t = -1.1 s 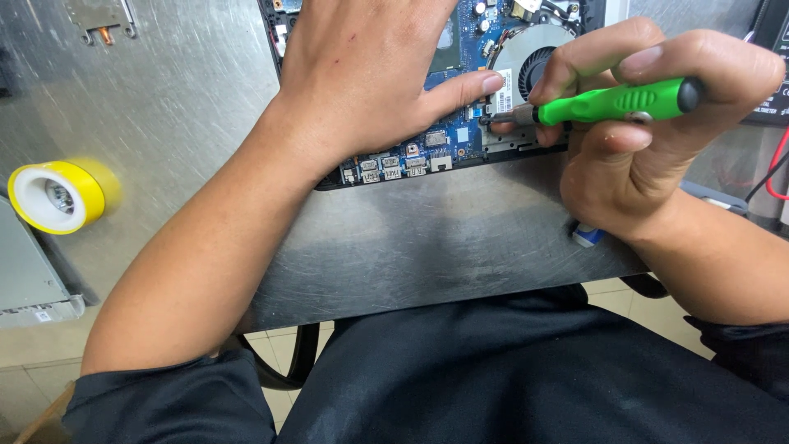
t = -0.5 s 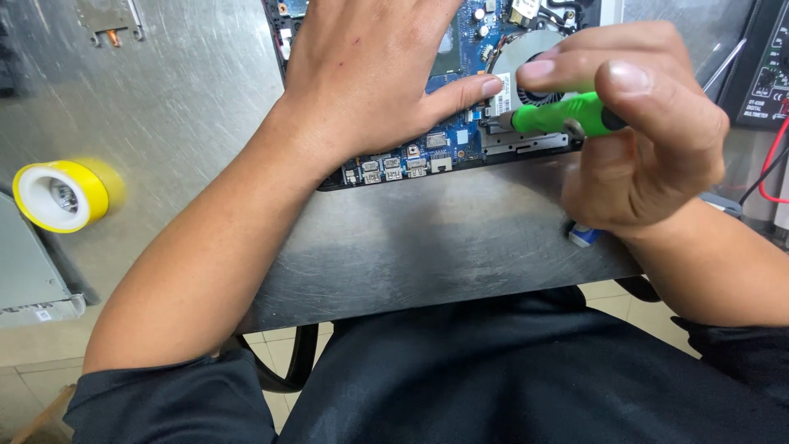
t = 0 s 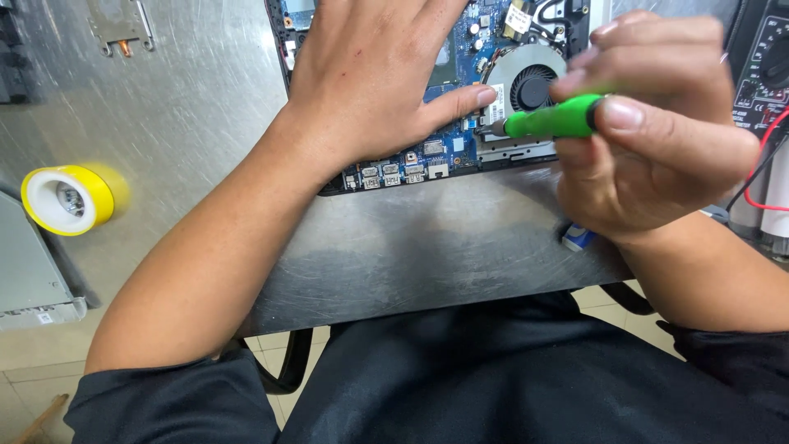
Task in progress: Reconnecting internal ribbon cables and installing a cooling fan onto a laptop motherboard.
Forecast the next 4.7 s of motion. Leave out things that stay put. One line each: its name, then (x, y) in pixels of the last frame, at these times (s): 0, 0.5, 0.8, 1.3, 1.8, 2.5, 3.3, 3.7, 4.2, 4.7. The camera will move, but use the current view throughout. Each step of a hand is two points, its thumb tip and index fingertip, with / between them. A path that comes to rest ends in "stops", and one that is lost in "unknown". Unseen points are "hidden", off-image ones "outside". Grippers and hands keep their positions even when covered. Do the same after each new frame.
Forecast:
green-handled screwdriver: (542, 122) (546, 114) (547, 118) (553, 122) (647, 362) outside (605, 99) (605, 84) (649, 60) (699, 33)
right hand: (586, 143)/(623, 113) (590, 136)/(622, 103) (578, 149)/(620, 107) (548, 139)/(616, 112) outside outside (543, 118)/(552, 38) (542, 122)/(555, 37) (540, 124)/(559, 42) (621, 45)/outside

